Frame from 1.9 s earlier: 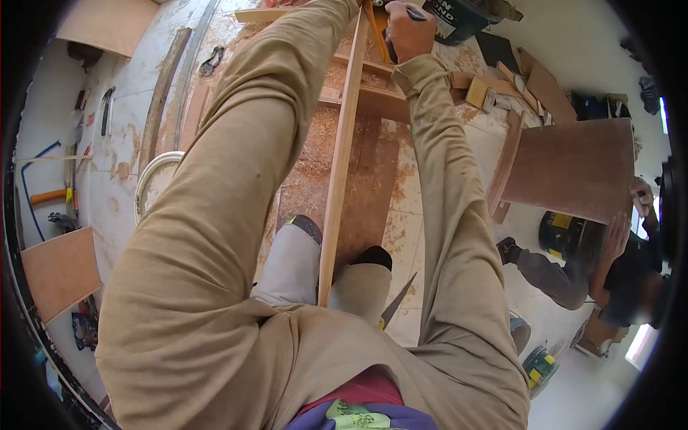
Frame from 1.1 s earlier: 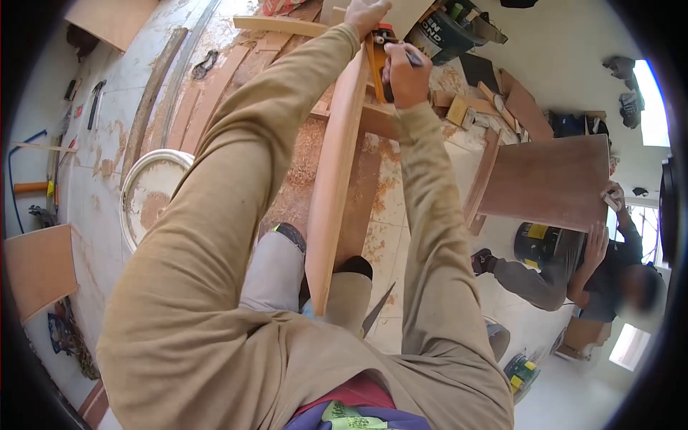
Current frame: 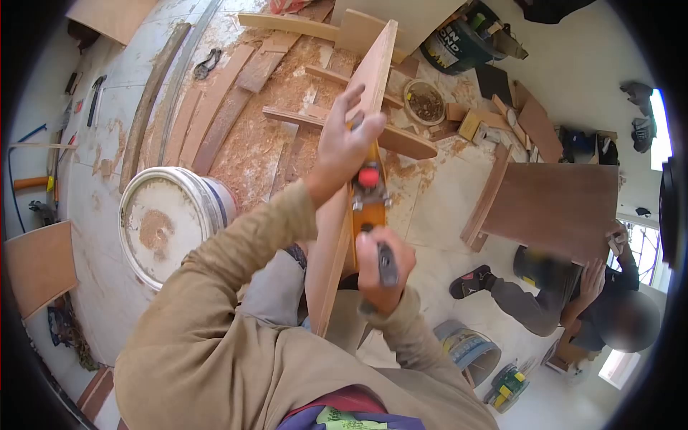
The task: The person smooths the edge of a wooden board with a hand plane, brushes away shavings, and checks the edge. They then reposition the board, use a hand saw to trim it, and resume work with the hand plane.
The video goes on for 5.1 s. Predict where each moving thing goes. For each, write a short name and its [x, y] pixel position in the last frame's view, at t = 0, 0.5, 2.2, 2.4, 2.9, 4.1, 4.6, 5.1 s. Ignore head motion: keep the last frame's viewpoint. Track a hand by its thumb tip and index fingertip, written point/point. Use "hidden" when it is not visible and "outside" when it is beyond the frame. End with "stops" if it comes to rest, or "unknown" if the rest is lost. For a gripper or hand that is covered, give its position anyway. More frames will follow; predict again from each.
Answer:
orange hand plane: [369, 193] [447, 213] [368, 211] [329, 331] [361, 223] [368, 191] [351, 289] [323, 363]
left hand: [382, 117]/[360, 87] [328, 208]/[336, 177] [374, 125]/[357, 93] [335, 271]/[323, 227] [366, 133]/[351, 103] [376, 108]/[366, 85] [361, 222]/[354, 170] [333, 315]/[326, 276]
right hand: [363, 235]/[368, 248] [477, 235]/[471, 251] [371, 250]/[367, 261] [331, 362]/[334, 365] [363, 272]/[361, 278] [368, 219]/[365, 231] [358, 319]/[356, 326] [327, 382]/[328, 385]

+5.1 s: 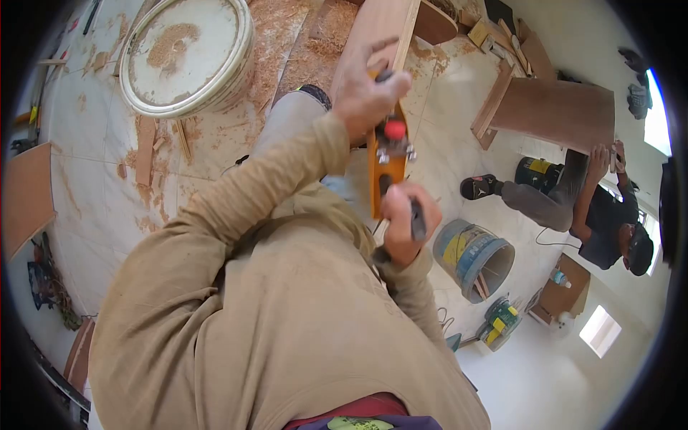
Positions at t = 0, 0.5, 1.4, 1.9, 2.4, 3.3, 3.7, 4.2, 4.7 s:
orange hand plane: [391, 148] [390, 138] [411, 81] [397, 134] [396, 140] [401, 147] [407, 129] [399, 154] [408, 128]
left hand: [409, 70]/[398, 37] [406, 61]/[388, 27] [415, 21]/outside [412, 56]/[393, 25] [411, 73]/[401, 34] [428, 57]/[411, 21] [419, 64]/[408, 28] [420, 75]/[406, 37] [425, 62]/[411, 27]
right hand: [398, 178]/[395, 190] [396, 175]/[393, 187] [416, 121]/[410, 135] [401, 173]/[400, 183] [397, 185]/[395, 197] [407, 173]/[406, 186] [414, 162]/[411, 176] [404, 194]/[401, 203] [409, 180]/[406, 192]

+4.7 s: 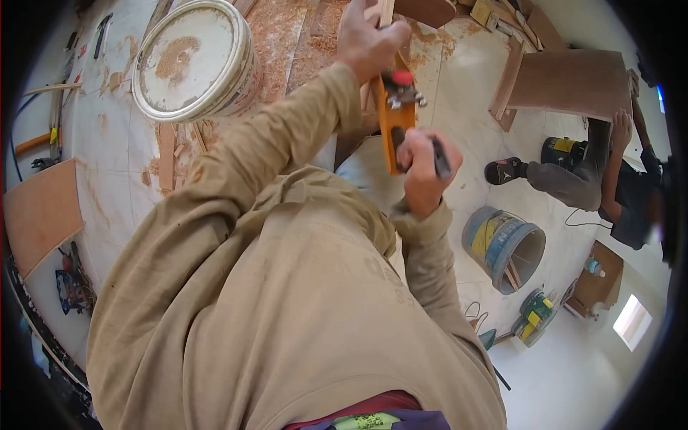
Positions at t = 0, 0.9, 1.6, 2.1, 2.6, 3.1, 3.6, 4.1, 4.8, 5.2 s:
orange hand plane: [399, 99] [379, 141] [380, 143] [406, 13] [403, 33] [383, 144] [390, 73] [407, 45] [390, 121] [406, 45]
left hand: [406, 33]/[388, 3] [387, 50]/[369, 15] [384, 64]/[368, 26] outside outside [391, 65]/[380, 35] [389, 10]/outside outside [394, 43]/[377, 18] outside
right hand: [407, 151]/[406, 164] [387, 166]/[389, 178] [385, 184]/[388, 197] [431, 10]/[426, 25] [425, 31]/[421, 49] [388, 190]/[390, 197] [395, 105]/[395, 120] [439, 44]/[424, 58] [407, 163]/[400, 171] [434, 49]/[421, 65]

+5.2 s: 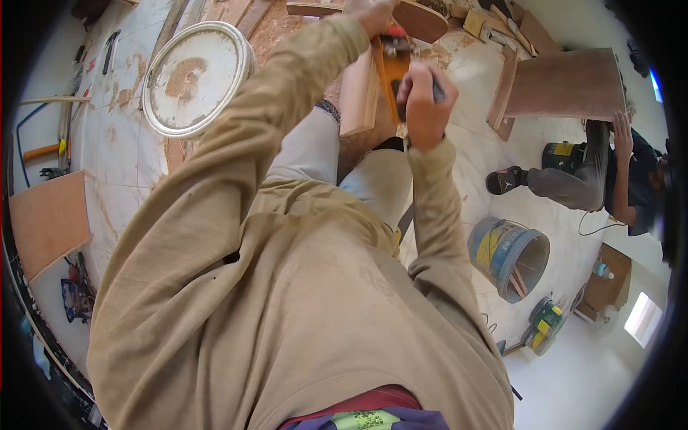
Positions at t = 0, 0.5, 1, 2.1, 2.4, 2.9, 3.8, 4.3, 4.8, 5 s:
orange hand plane: [394, 62] [392, 93] [392, 112] [383, 126] [399, 2] [384, 104] outside [397, 16] [384, 154] [397, 20]
left hand: outside [395, 24]/[377, 9] [396, 43]/[373, 18] [383, 56]/[364, 29] outside [386, 34]/[370, 12] outside outside [382, 81]/[362, 47] outside
right hand: [418, 64]/[407, 81] [414, 113]/[405, 129] [418, 137]/[407, 153] [399, 162]/[394, 171] [419, 0]/[412, 17] [400, 136]/[395, 145] outside [416, 28]/[411, 44] [399, 178]/[396, 186] [414, 40]/[411, 51]

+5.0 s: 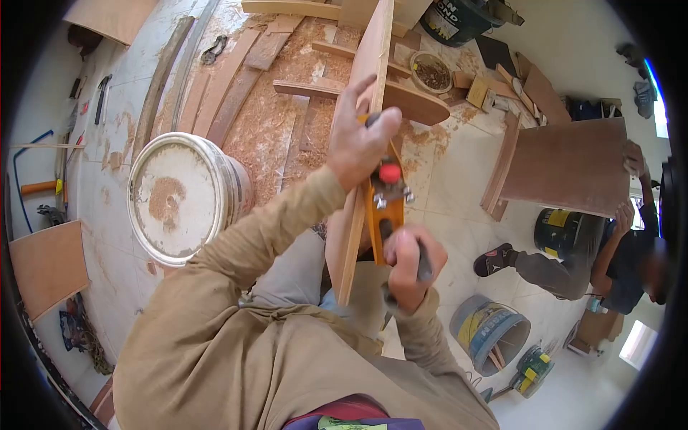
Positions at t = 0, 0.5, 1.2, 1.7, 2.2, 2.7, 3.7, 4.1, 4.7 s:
orange hand plane: [386, 193] [391, 221] [399, 25] [374, 133] [444, 281] [408, 342] [359, 397] stops
long wooden board: [360, 129] [360, 129] [360, 129] [360, 129] [360, 129] [350, 203] [355, 164] [368, 189] [376, 177]
left hand: [396, 113]/[374, 77] [404, 55]/[374, 33] outside [392, 94]/[366, 69] [331, 190]/[332, 165] [355, 311]/[355, 282] [351, 288]/[337, 258] [396, 336]/[368, 269] [407, 353]/[383, 282]
right hand: [401, 234]/[396, 245] [416, 150]/[409, 173] [414, 12]/[408, 28] [393, 215]/[392, 225] [484, 206]/[480, 222] [398, 314]/[398, 316] [386, 316]/[394, 307] [323, 309]/[334, 293] [341, 293]/[350, 271]

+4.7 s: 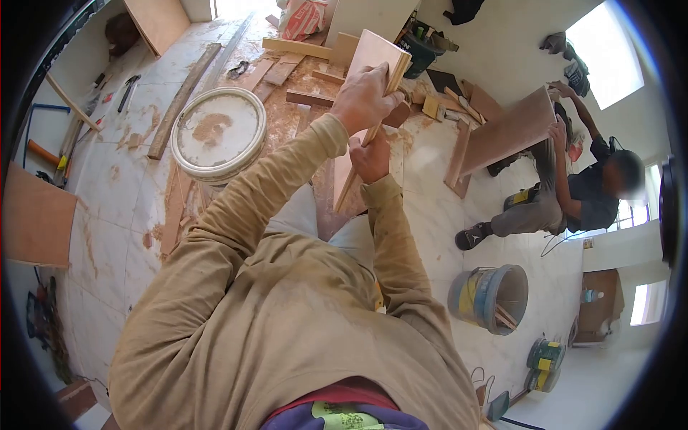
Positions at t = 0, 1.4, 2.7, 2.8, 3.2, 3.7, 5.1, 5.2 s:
orange hand plane: [378, 296] hidden [382, 273] [381, 280] [397, 275] [417, 268] [362, 53] [364, 74]
long wooden board: [368, 102] [365, 125] [349, 142] [348, 132] [344, 113] [337, 114] [347, 83] [347, 83]
left hand: [403, 98]/[382, 64] [397, 82]/[378, 74] [366, 121]/[366, 96] [365, 122]/[358, 96] [368, 144]/[350, 122] [335, 141]/[342, 137] [366, 41]/[356, 38] [367, 55]/[359, 50]
right hand: [357, 139]/[362, 123] [349, 177]/[352, 173] [373, 279]/[381, 273] [373, 284]/[379, 278] [376, 301]/[379, 297] [417, 259]/[418, 256] [372, 65]/[369, 65] [374, 88]/[370, 87]

